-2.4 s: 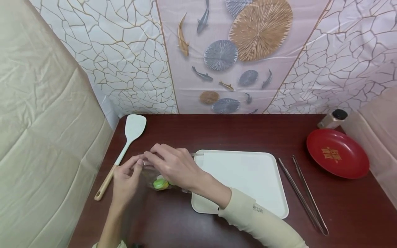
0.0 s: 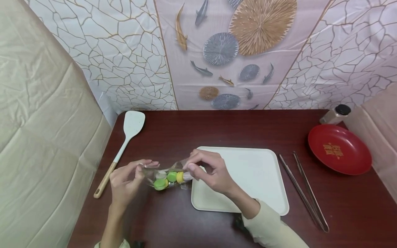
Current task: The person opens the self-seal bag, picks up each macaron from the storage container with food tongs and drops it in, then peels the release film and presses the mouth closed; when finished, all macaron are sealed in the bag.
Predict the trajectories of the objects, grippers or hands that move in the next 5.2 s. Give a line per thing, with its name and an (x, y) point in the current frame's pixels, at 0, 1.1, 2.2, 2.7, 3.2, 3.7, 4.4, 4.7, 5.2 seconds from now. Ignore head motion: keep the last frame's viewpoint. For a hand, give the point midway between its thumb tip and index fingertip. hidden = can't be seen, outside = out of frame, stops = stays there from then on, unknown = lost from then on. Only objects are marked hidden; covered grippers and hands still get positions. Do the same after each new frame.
thin clear release film strip: (185, 167) (279, 163) (287, 167) hidden hidden hidden hidden hidden hidden
right hand: (191, 166) (293, 157) (292, 164) (282, 151) (197, 163) (196, 159) (199, 165) (199, 169) (168, 169)

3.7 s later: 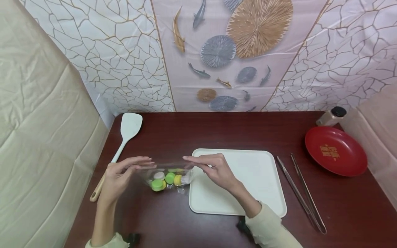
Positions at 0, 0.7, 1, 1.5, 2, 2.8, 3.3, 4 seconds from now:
clear self-seal bag with macarons: (169, 176) (169, 175) (169, 177) (165, 180) (167, 178) (163, 198) (160, 201) (164, 180)
left hand: (150, 161) (153, 168) (154, 168) (150, 168) (146, 167) (143, 186) (146, 176) (158, 156)
right hand: (193, 161) (197, 167) (197, 171) (166, 172) (192, 169) (192, 194) (190, 175) (190, 152)

